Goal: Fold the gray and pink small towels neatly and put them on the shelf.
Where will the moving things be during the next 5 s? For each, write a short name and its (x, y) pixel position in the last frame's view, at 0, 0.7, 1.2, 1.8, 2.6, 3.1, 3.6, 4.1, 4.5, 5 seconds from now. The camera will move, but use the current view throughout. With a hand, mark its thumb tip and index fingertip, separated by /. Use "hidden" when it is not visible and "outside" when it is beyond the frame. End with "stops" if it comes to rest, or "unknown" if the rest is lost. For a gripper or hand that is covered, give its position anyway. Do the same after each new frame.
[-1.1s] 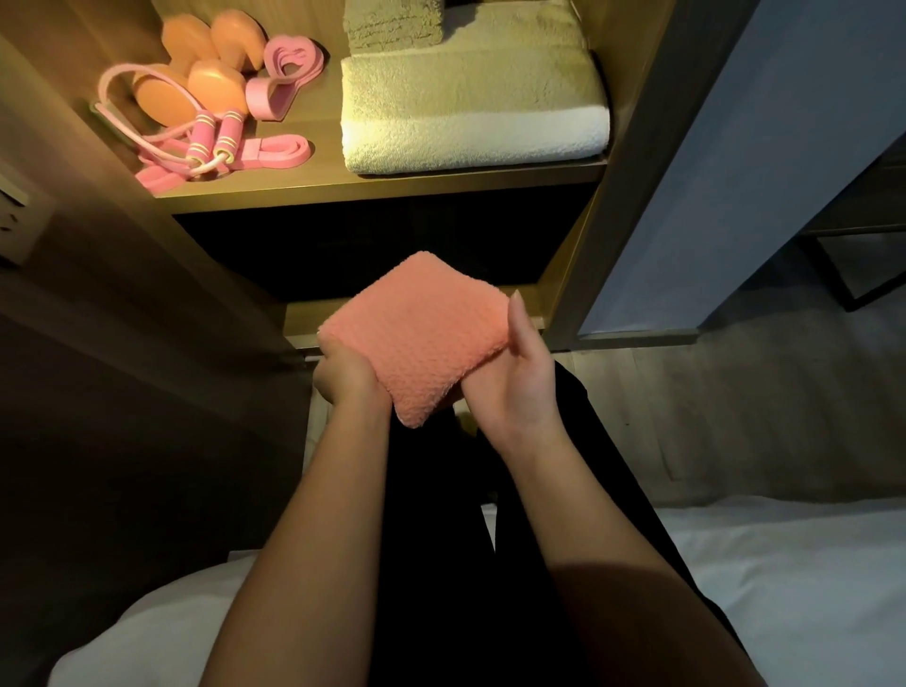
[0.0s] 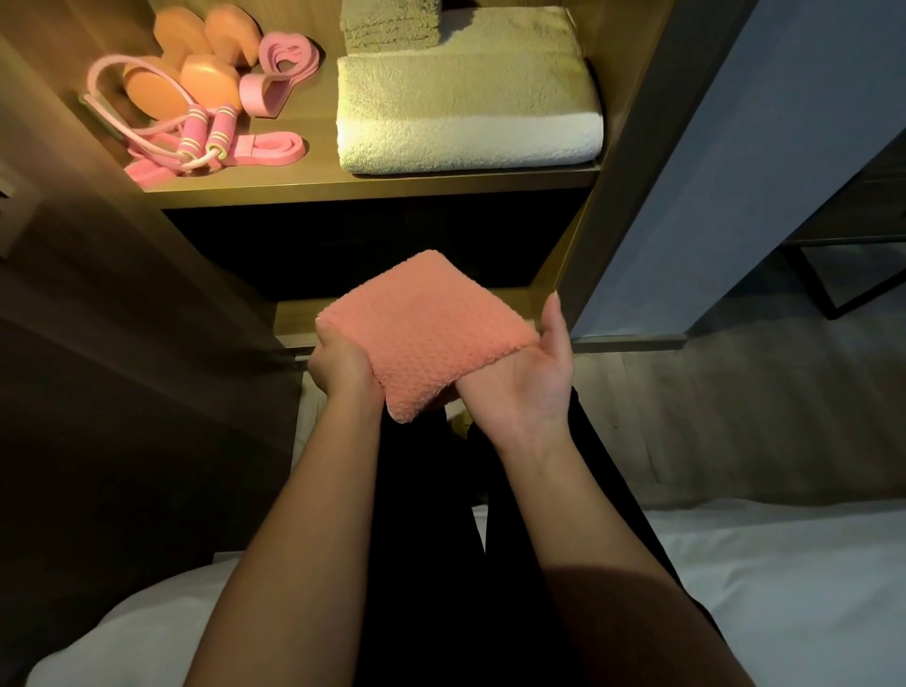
small pink towel: (425, 331) (424, 339) (418, 320) (447, 333) (435, 303) (449, 319) (461, 313) (458, 243) (496, 108) (546, 52)
left hand: (324, 323)/(347, 331) (340, 243)/(383, 268) (336, 259)/(360, 283) (398, 286)/(391, 277) (378, 201)/(398, 202) (378, 223)/(393, 235) (383, 223)/(395, 244) (398, 228)/(390, 240) (442, 103)/(429, 102) (492, 69)/(481, 81)
right hand: (545, 290)/(465, 283) (462, 300)/(443, 322) (465, 295)/(467, 287) (511, 257)/(497, 263) (506, 223)/(457, 265) (499, 263)/(485, 260) (527, 224)/(506, 249) (517, 222)/(512, 226) (551, 118)/(552, 135) (575, 91)/(577, 88)

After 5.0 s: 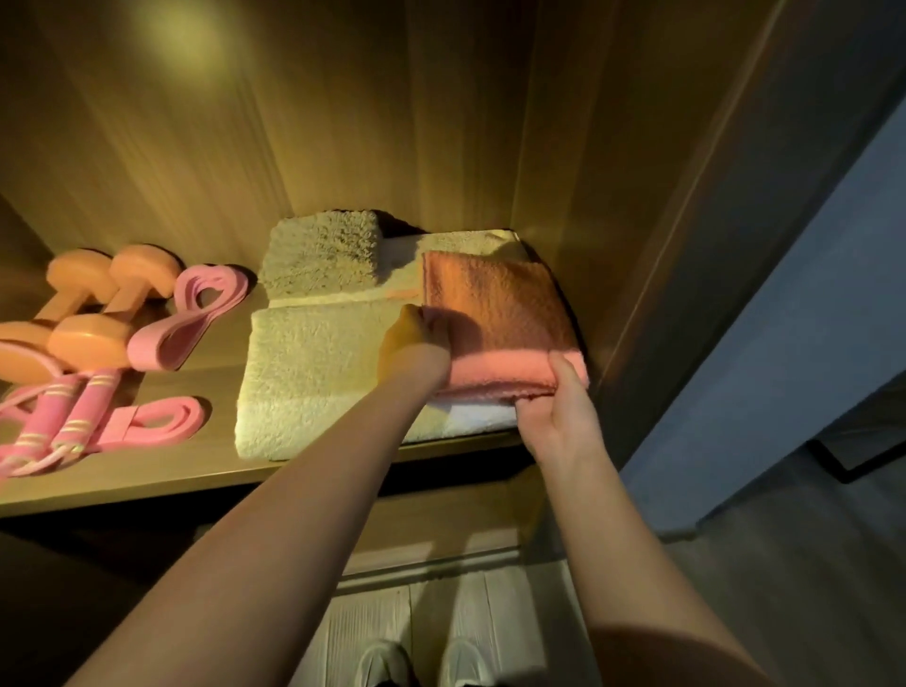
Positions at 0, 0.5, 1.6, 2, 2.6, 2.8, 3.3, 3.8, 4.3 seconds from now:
small pink towel: (498, 324) (510, 331) (458, 331) stops
small fluffy gray towel: (321, 254) (321, 254) (321, 254) (326, 252) (316, 233) (304, 239) (330, 335) (333, 340) (342, 346)
left hand: (437, 317)/(425, 329) (473, 330)/(460, 278) (410, 311)/(387, 267) (303, 282)/(293, 222) (264, 256)/(269, 202) (255, 268)/(254, 206) (288, 382)/(302, 322) (313, 335)/(297, 282) (331, 351)/(319, 305)
right hand: (538, 350)/(540, 342) (577, 398)/(568, 386) (479, 290)/(498, 256) (370, 237)/(369, 256) (338, 242)/(333, 240) (352, 248)/(351, 251) (379, 346)/(399, 335) (349, 334)/(347, 286) (353, 343)/(362, 299)

